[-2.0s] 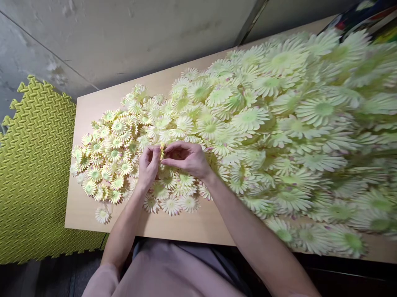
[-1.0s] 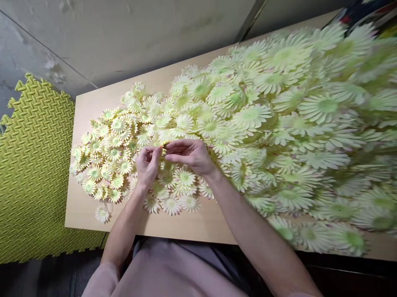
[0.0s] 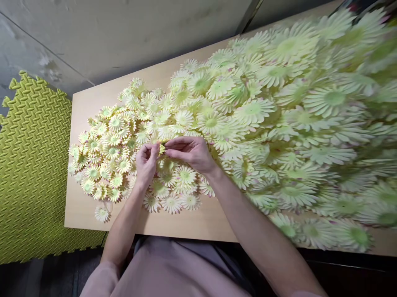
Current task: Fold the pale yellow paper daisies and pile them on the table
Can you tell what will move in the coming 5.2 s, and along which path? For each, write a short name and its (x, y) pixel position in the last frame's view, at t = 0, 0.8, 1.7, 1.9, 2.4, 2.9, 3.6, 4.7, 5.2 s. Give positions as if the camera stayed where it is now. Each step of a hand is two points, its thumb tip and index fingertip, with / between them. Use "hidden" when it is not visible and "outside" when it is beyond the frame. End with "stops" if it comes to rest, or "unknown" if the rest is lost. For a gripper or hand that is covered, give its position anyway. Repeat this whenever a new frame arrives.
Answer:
small stack of pale yellow paper daisies: (161, 148) (150, 143) (161, 149) (154, 145) (162, 149) (158, 148) (160, 149) (157, 146) (160, 149)
left hand: (158, 145)/(157, 153) (145, 140)/(149, 143) (156, 144)/(155, 154) (149, 143)/(150, 153) (157, 145)/(157, 153) (155, 144)/(154, 152) (155, 144)/(155, 153) (151, 143)/(151, 152) (156, 145)/(155, 154)
right hand: (166, 155)/(166, 146) (185, 142)/(190, 135) (168, 150)/(168, 149) (177, 141)/(177, 142) (162, 158)/(178, 162) (164, 155)/(174, 159) (161, 158)/(161, 153) (168, 152)/(170, 154) (164, 153)/(162, 150)

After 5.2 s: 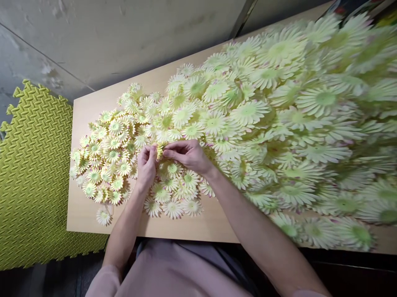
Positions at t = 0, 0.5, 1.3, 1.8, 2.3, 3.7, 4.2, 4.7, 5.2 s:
small stack of pale yellow paper daisies: (159, 152) (152, 146) (159, 152) (159, 152) (159, 152) (159, 151) (156, 147) (160, 152) (157, 150)
left hand: (155, 148)/(154, 157) (145, 144)/(146, 152) (154, 148)/(154, 156) (155, 148)/(154, 156) (155, 148)/(155, 156) (154, 147)/(154, 155) (149, 145)/(149, 155) (155, 148)/(155, 156) (151, 145)/(152, 154)
right hand: (164, 156)/(161, 153) (183, 133)/(181, 141) (162, 156)/(161, 155) (162, 157)/(160, 156) (163, 155)/(161, 156) (164, 150)/(166, 156) (185, 131)/(183, 146) (163, 158)/(159, 154) (171, 144)/(170, 149)

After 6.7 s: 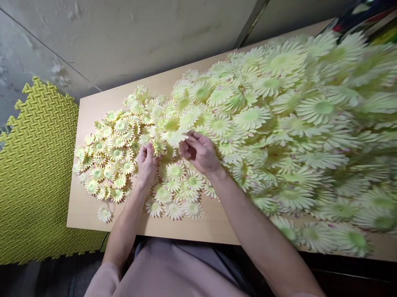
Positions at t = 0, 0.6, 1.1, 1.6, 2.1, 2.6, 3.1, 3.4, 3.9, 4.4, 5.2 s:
left hand: (153, 144)/(153, 154) (160, 147)/(159, 155) (160, 147)/(159, 155) (155, 143)/(155, 153) (159, 147)/(158, 155) (160, 146)/(158, 154) (159, 146)/(158, 154) (161, 147)/(159, 155) (159, 145)/(157, 154) stops
right hand: (184, 137)/(184, 142) (166, 155)/(165, 151) (166, 154)/(164, 151) (184, 136)/(182, 142) (166, 155)/(164, 151) (170, 148)/(170, 148) (165, 156)/(165, 151) (167, 152)/(165, 151) (176, 141)/(175, 145) (164, 157)/(163, 152) (187, 135)/(182, 144)

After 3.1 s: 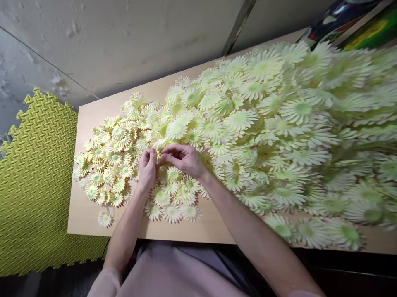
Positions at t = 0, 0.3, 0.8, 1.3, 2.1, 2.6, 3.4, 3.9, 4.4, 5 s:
right hand: (161, 159)/(161, 155) (162, 156)/(161, 154) (171, 145)/(170, 148) (160, 160)/(160, 156) (181, 139)/(177, 148) (162, 156)/(162, 156) (166, 154)/(168, 151) (176, 144)/(180, 143) (161, 157)/(161, 155) (169, 148)/(169, 151)

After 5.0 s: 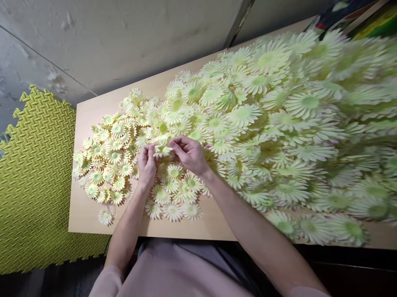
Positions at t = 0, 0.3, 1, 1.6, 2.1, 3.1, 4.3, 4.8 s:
pale yellow paper daisy: (164, 147) (185, 127) hidden hidden hidden hidden hidden hidden
small stack of pale yellow paper daisies: hidden hidden hidden hidden (131, 128) (164, 152) (168, 158) (169, 153)
right hand: (169, 146)/(169, 148) (194, 129)/(191, 132) (164, 151)/(158, 140) (175, 140)/(171, 127) (172, 144)/(168, 138) (172, 153)/(169, 146) (169, 161)/(162, 150) (171, 157)/(170, 152)

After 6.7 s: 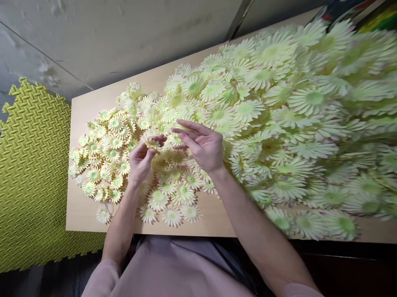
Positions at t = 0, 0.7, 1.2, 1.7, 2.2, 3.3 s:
small stack of pale yellow paper daisies: (153, 146) (160, 155) (167, 148) (152, 141) (117, 147) (113, 139)
left hand: (157, 150)/(160, 139) (172, 162)/(170, 142) (170, 160)/(167, 140) (155, 148)/(144, 132) (125, 144)/(101, 137) (114, 144)/(116, 143)
right hand: (180, 137)/(178, 124) (164, 159)/(159, 143) (168, 154)/(168, 140) (178, 134)/(175, 130) (146, 147)/(140, 137) (172, 122)/(171, 122)

